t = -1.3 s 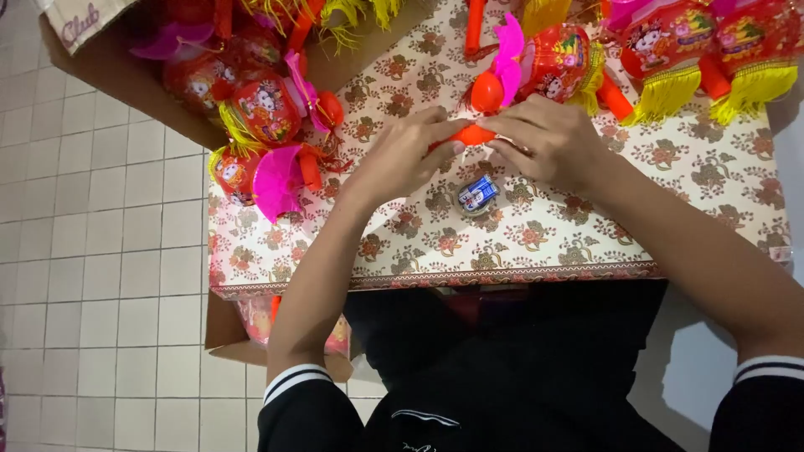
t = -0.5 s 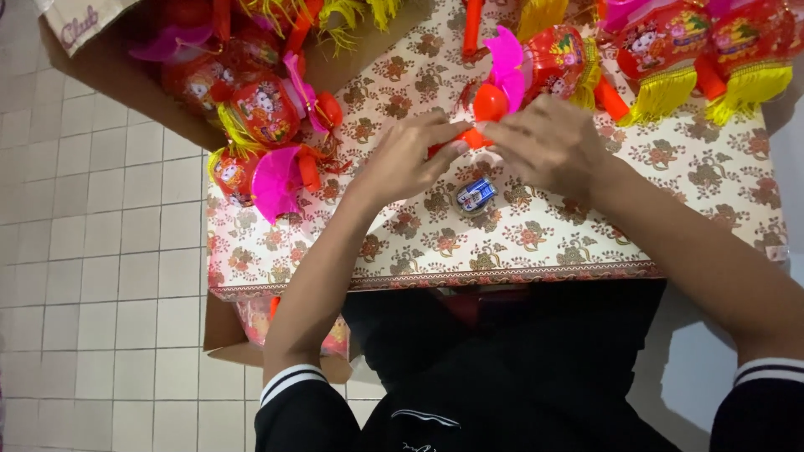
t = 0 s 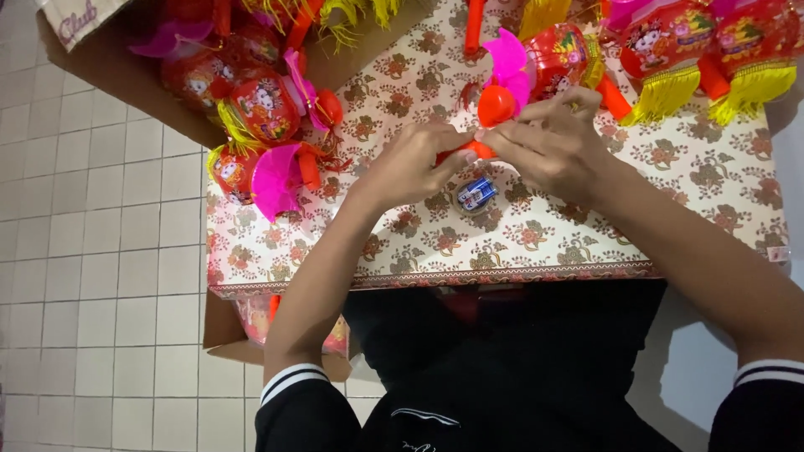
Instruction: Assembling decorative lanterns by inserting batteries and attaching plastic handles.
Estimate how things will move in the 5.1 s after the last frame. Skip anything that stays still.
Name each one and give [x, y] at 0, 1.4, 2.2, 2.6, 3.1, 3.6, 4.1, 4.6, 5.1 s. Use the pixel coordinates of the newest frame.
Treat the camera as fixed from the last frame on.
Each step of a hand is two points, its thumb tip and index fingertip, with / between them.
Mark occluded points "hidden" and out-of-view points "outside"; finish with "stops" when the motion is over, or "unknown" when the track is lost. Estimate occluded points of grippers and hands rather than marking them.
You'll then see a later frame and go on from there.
red lantern with pink roof and yellow fringe: [555, 60] [555, 60] [555, 60] [555, 60] [555, 60] [538, 69] [489, 104] [470, 87] [487, 104]
orange plastic lantern handle: [470, 149] [471, 129] [468, 136] [469, 136] [456, 117] [430, 97] [430, 107] [402, 94] [425, 109]
left hand: [470, 155]/[460, 171] [475, 143]/[464, 104] [482, 151]/[460, 129] [469, 137]/[462, 124] [468, 126]/[458, 104] [437, 125]/[436, 108] [490, 144]/[447, 82] [467, 124]/[414, 79] [485, 141]/[444, 89]
right hand: [489, 135]/[483, 142] [493, 137]/[508, 118] [490, 147]/[504, 128] [490, 149]/[503, 128] [538, 97]/[517, 88] [515, 102]/[548, 30] [503, 115]/[507, 76] [562, 90]/[545, 92] [541, 105]/[534, 103]

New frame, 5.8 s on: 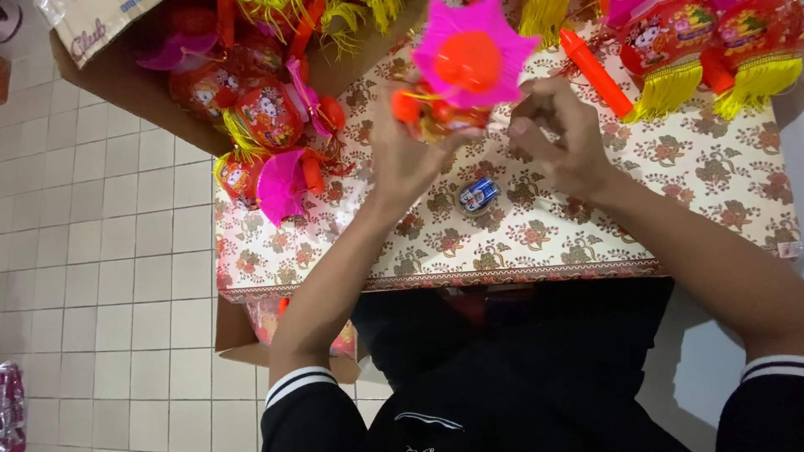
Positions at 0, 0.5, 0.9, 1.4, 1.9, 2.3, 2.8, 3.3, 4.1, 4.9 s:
red lantern with pink roof and yellow fringe: [460, 100] [467, 100] [458, 95] [457, 95] [446, 89] [452, 87] [483, 97] [477, 107] [494, 104] [469, 92]
orange plastic lantern handle: [407, 108] [417, 111] [407, 109] [408, 107] [396, 110] [394, 106] [409, 109] [415, 111] [440, 135] [408, 127]
left hand: [476, 129]/[432, 89] [484, 132]/[422, 90] [478, 127]/[419, 96] [475, 126]/[420, 96] [467, 116]/[411, 105] [462, 117]/[414, 96] [447, 115]/[431, 99] [485, 154]/[425, 74] [507, 170]/[453, 103] [473, 130]/[419, 85]
right hand: [516, 121]/[517, 107] [520, 137]/[513, 101] [520, 106]/[524, 99] [539, 98]/[540, 97] [509, 115]/[499, 136] [507, 122]/[504, 142] [533, 95]/[528, 109] [523, 107]/[522, 119] [507, 152]/[518, 121] [525, 121]/[515, 109]

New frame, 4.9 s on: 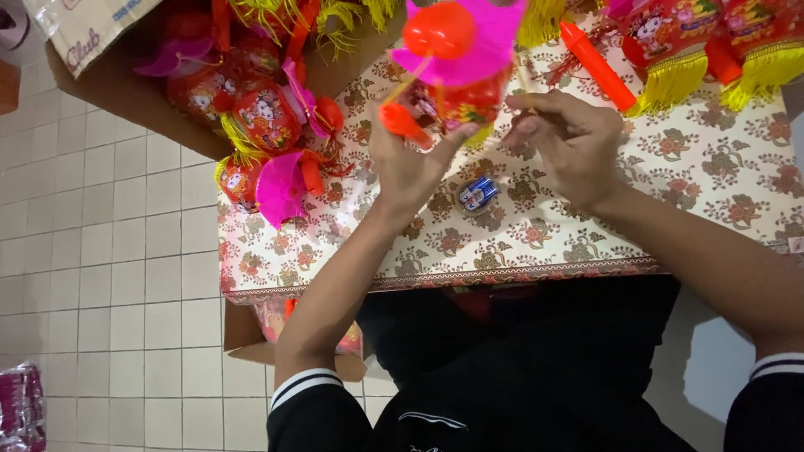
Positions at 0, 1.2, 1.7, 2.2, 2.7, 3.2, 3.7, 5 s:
red lantern with pink roof and yellow fringe: [465, 88] [452, 86] [431, 76] [458, 84] [463, 81] [437, 69] [487, 99] [415, 52]
orange plastic lantern handle: [404, 124] [380, 108] [365, 105] [385, 115] [390, 118] [376, 115] [404, 130] [361, 102]
left hand: [471, 126]/[415, 82] [419, 119]/[387, 96] [388, 111]/[372, 82] [432, 130]/[395, 104] [443, 143]/[401, 103] [419, 115]/[383, 90] [453, 154]/[422, 106] [388, 86]/[367, 90]
right hand: [522, 116]/[512, 104] [514, 121]/[504, 98] [508, 148]/[491, 144] [511, 132]/[510, 118] [506, 129]/[478, 113] [492, 149]/[493, 152] [502, 159]/[487, 148] [594, 79]/[601, 72]

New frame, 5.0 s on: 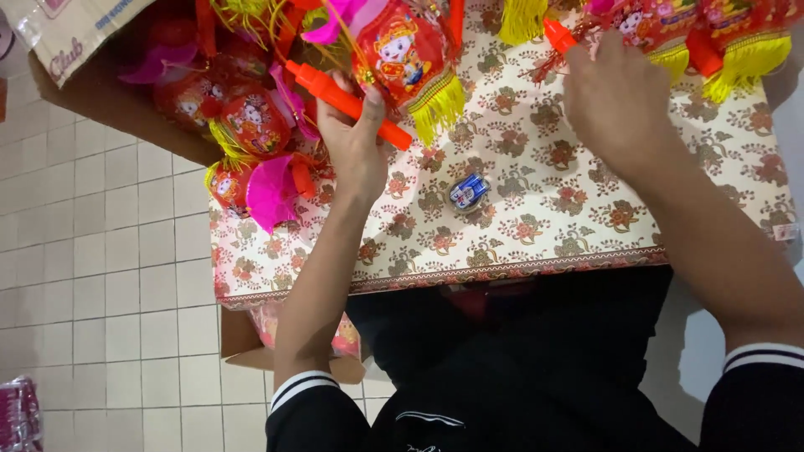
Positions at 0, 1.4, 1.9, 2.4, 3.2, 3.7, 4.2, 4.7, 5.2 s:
red lantern with pink roof and yellow fringe: [400, 53] [560, 41] [558, 37] [554, 44] [548, 41] [554, 38] stops
orange plastic lantern handle: [349, 104] [503, 64] [516, 79] [526, 85] [505, 58] stops
red lantern with pink roof and yellow fringe: [237, 187] [237, 187] [237, 187] [237, 187] [237, 187] [237, 187] [228, 220] [141, 158] [225, 185]
orange plastic lantern handle: hidden hidden hidden hidden hidden hidden hidden [294, 249] [425, 135]
left hand: [375, 87]/[354, 92] [523, 52]/[519, 53] [527, 61]/[510, 55] [530, 82]/[517, 38] [467, 101]/[460, 86] [245, 212]/[207, 208] [217, 244]/[212, 258] [113, 258]/[109, 257] [209, 204]/[206, 219]
right hand: [580, 75]/[586, 68] [563, 67]/[587, 7] [571, 62]/[591, 0] [552, 69]/[596, 23] [538, 50]/[581, 17] [336, 199]/[345, 174] [305, 267]/[278, 192] [265, 246]/[275, 239] [403, 161]/[437, 147]

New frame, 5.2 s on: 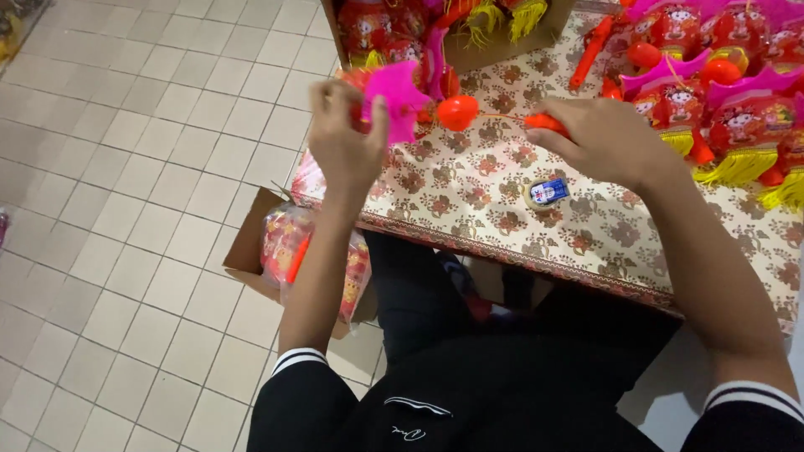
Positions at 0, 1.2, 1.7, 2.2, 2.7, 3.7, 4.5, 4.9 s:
red lantern with pink roof and yellow fringe: [364, 98] [413, 130] stops
orange plastic lantern handle: [553, 124] [590, 135] [584, 137] [583, 136] [580, 139] [574, 148] [584, 147] [584, 141]
small orange handle cap: [530, 122] [570, 128] [561, 127] [563, 127] [563, 129] [568, 138] [560, 131] [563, 130]
left hand: [375, 97]/[365, 107] [571, 148]/[576, 119] [569, 144]/[573, 123] [573, 142]/[576, 126] [571, 144]/[571, 133] [568, 135]/[544, 151] [563, 123]/[543, 141] [577, 158]/[593, 113]
right hand: [528, 136]/[553, 140] [585, 144]/[582, 134] [581, 142]/[584, 131] [584, 141]/[585, 133] [582, 141]/[583, 134] [572, 159]/[579, 152] [586, 156]/[591, 141] [576, 149]/[590, 128]

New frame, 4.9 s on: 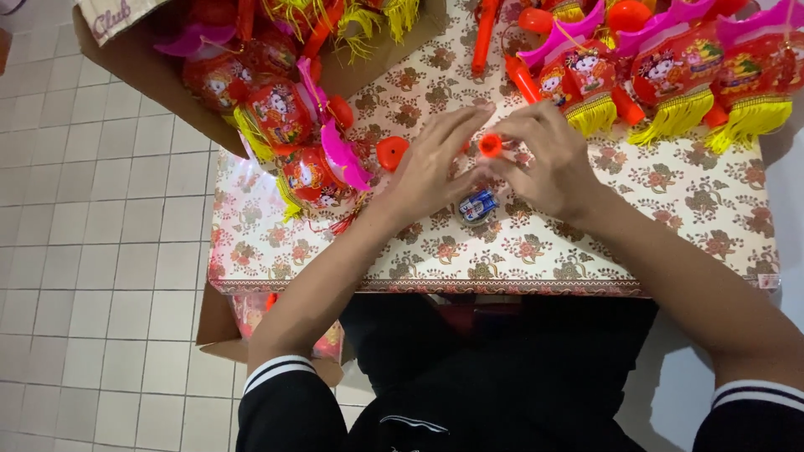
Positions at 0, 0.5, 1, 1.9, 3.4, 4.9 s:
orange plastic lantern handle: [491, 146] [449, 124] [460, 127] [464, 139] [464, 142] [490, 141]
blue and white battery: [476, 202] [476, 202] [484, 167] [491, 134] hidden hidden
blue and white battery: [480, 210] [480, 210] [480, 210] [480, 210] [503, 131] hidden
left hand: [491, 164]/[490, 114] [441, 141]/[465, 115] [469, 140]/[471, 119] [477, 150]/[482, 126] stops
right hand: [486, 156]/[493, 130] [485, 196]/[495, 190] [497, 171]/[493, 155] [501, 142]/[501, 140] [510, 134]/[517, 128] [488, 157]/[487, 137]

